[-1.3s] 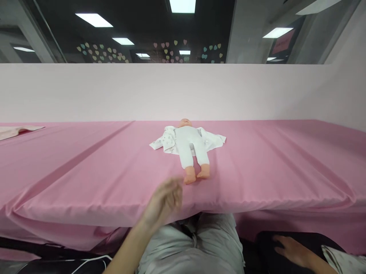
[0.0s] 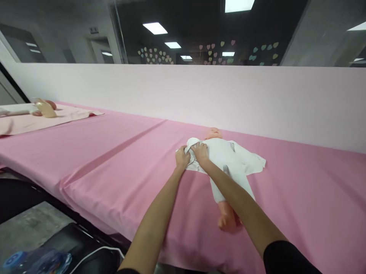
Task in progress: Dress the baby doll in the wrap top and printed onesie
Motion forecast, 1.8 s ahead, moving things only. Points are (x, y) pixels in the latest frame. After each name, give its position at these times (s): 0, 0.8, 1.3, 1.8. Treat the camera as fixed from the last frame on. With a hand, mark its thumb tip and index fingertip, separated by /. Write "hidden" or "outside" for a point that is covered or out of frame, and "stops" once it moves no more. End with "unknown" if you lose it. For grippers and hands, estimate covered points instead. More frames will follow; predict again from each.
left hand: (187, 153)/(188, 146) (184, 154)/(181, 145) (200, 155)/(201, 152) (221, 159)/(212, 150)
right hand: (197, 149)/(193, 147) (204, 144)/(202, 137) (200, 143)/(198, 140) (235, 148)/(234, 148)

